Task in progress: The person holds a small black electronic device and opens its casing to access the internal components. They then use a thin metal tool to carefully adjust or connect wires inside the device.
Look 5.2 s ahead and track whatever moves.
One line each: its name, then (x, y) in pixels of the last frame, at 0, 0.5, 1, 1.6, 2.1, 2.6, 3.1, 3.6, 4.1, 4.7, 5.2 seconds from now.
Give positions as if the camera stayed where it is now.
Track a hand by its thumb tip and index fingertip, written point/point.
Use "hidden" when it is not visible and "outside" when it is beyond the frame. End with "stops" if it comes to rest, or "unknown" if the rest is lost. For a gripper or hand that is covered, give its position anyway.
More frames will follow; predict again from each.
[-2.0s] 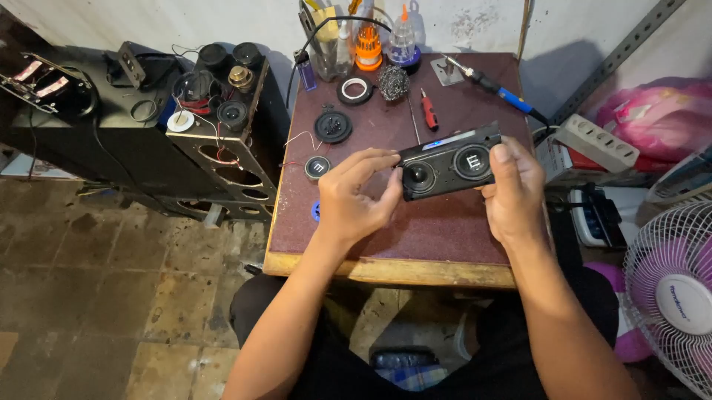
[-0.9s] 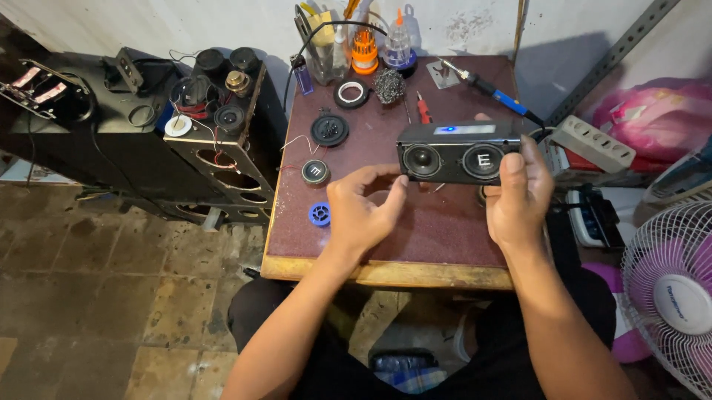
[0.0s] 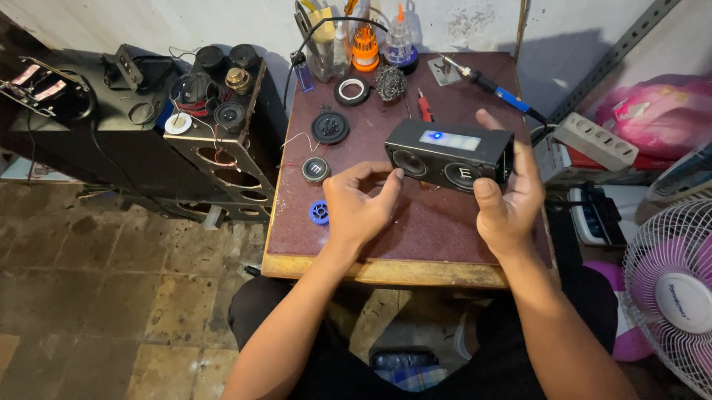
small black portable speaker: (448, 154) (443, 154) (433, 157) (434, 152) (455, 150) (458, 152) (448, 157) (440, 158) (426, 161) (426, 160) (439, 156)
left hand: (397, 172)/(395, 168) (390, 167)/(392, 164) (384, 168)/(384, 166) (383, 162)/(383, 157) (394, 164)/(394, 165) (399, 167)/(399, 169) (388, 170)/(390, 169) (382, 169)/(384, 171) (372, 166)/(375, 174) (372, 164)/(374, 176) (377, 159)/(382, 161)
right hand: (476, 181)/(488, 135) (467, 190)/(478, 144) (450, 197)/(467, 149) (447, 190)/(459, 143) (513, 134)/(492, 117) (521, 137)/(488, 127) (491, 158)/(481, 130) (464, 179)/(465, 143) (440, 192)/(450, 151) (442, 184)/(452, 148) (464, 167)/(460, 139)

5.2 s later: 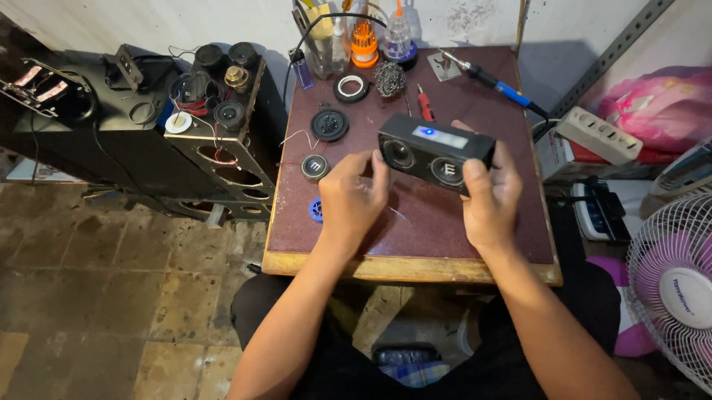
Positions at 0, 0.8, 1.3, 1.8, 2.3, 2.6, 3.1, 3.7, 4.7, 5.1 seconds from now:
small black portable speaker: (436, 152) (455, 154) (455, 154) (454, 153) (456, 156) (453, 160) (439, 158) (412, 147) (400, 151) (427, 160)
left hand: (375, 156)/(379, 158) (376, 156)/(381, 162) (376, 159)/(383, 164) (378, 159)/(385, 165) (407, 176)/(383, 127) (428, 191)/(395, 118) (415, 191)/(392, 124) (415, 164)/(394, 133) (395, 151)/(386, 134) (374, 154)/(322, 115)
right hand: (461, 163)/(457, 135) (521, 138)/(489, 132) (519, 137)/(486, 133) (518, 137)/(486, 134) (516, 136)/(487, 131) (516, 135)/(486, 133) (490, 133)/(470, 149) (470, 133)/(434, 153) (425, 180)/(441, 139) (466, 160)/(477, 127)

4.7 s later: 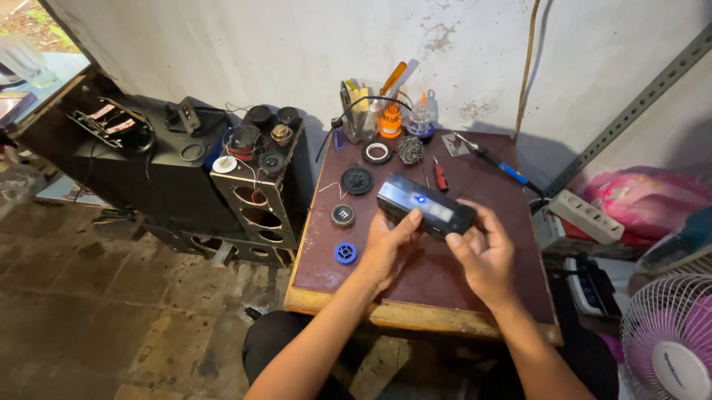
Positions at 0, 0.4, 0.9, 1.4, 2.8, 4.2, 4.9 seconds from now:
small black portable speaker: (426, 208) (448, 217) (416, 223) (411, 220) (424, 225) stops
thin black wire: hidden hidden hidden (487, 193) (482, 189) (471, 207) (457, 208)
left hand: (425, 207)/(413, 193) (410, 206)/(365, 172) (349, 191)/(340, 173) (401, 203)/(395, 165) (425, 237)/(422, 183) (446, 235)/(442, 221) (420, 219)/(418, 219)
right hand: (446, 233)/(461, 202) (482, 221)/(491, 195) (397, 217)/(408, 186) (401, 227)/(404, 185) (496, 184)/(495, 177) (486, 209)/(493, 211) (473, 209)/(468, 208)

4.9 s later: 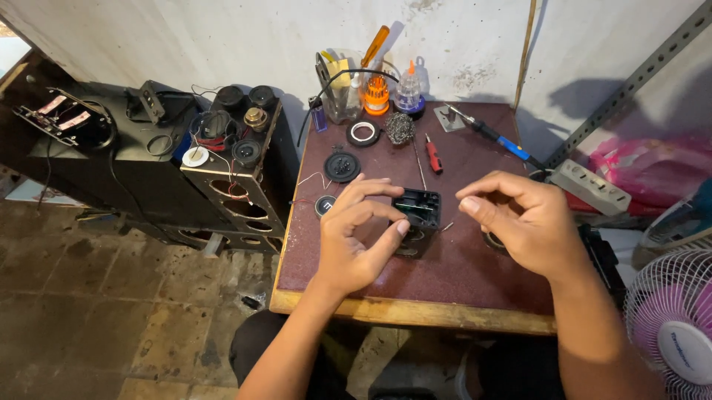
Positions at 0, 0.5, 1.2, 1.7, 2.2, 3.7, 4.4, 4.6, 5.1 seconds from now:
thin black wire: (447, 208) (429, 222) (419, 210) (382, 214) (417, 201) (458, 235) (411, 188) stops
left hand: (405, 222)/(403, 222) (405, 221)/(403, 220) (400, 214)/(400, 208) (374, 196)/(379, 188) (405, 231)/(399, 182) (411, 235)/(409, 174) (384, 196)/(395, 188) (386, 199)/(394, 190) (395, 193)/(405, 179)
right hand: (467, 204)/(461, 202) (440, 229)/(443, 224) (442, 218)/(439, 212) (442, 205)/(441, 197) (442, 203)/(441, 197) (461, 247)/(463, 247) (426, 175)/(427, 180) (429, 181)/(434, 185) (437, 181)/(438, 189)

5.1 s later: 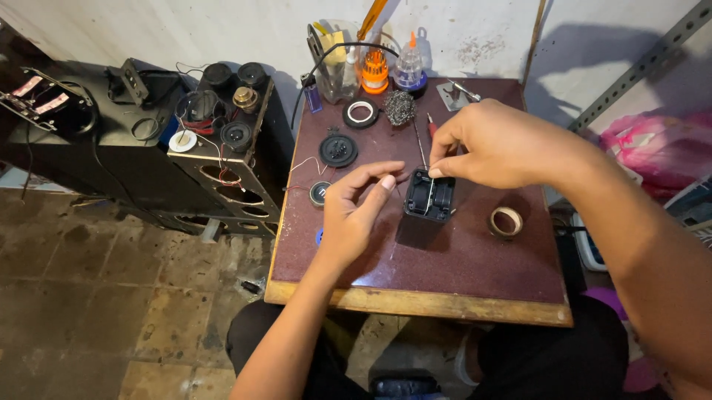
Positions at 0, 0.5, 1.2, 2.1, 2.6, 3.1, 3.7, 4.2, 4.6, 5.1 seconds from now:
thin black wire: (414, 174) (417, 174) (417, 172) (394, 162) (405, 203) (415, 179) (416, 175) (419, 172) stops
left hand: (393, 179)/(405, 165) (397, 190)/(404, 179) (402, 192)/(405, 179) (355, 177)/(391, 166) (379, 209)/(406, 192) (394, 215)/(403, 192) (394, 214)/(401, 188) (384, 200)/(395, 181) (386, 183)/(404, 168) (382, 192)/(418, 172)
right hand: (439, 166)/(441, 175) (437, 169)/(440, 174) (444, 166)/(435, 174) (435, 142)/(437, 161) (447, 155)/(448, 168) (455, 165)/(453, 181) (444, 167)/(443, 178) (437, 170)/(444, 178) stops

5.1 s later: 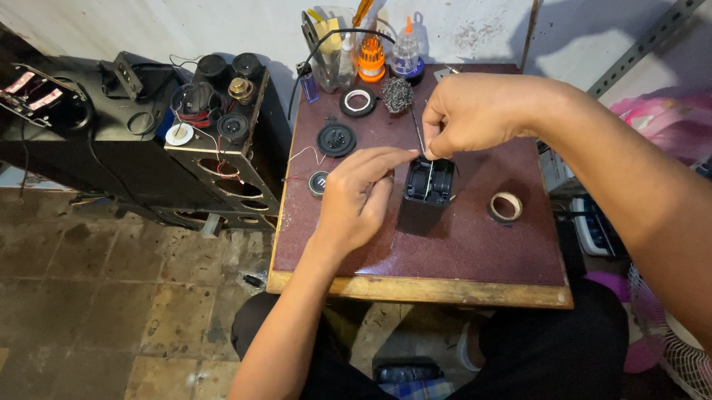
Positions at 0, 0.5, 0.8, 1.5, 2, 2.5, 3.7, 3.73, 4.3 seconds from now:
thin black wire: (421, 157) (433, 153) (433, 154) (434, 146) (431, 152) (432, 151) (431, 144) stops
left hand: (381, 178)/(416, 157) (385, 172)/(418, 157) (387, 171)/(418, 156) (389, 172)/(417, 152) (392, 169)/(420, 145) (393, 166)/(421, 142) (392, 165)/(418, 147) (392, 166)/(418, 147) (393, 167)/(423, 144)
right hand: (436, 155)/(443, 161) (471, 150)/(469, 150) (454, 205)/(452, 193) (473, 180)/(465, 174) (451, 156)/(444, 153) (466, 160)/(457, 158) (480, 170)/(466, 171) (481, 170)/(467, 171) (466, 161)/(458, 154)

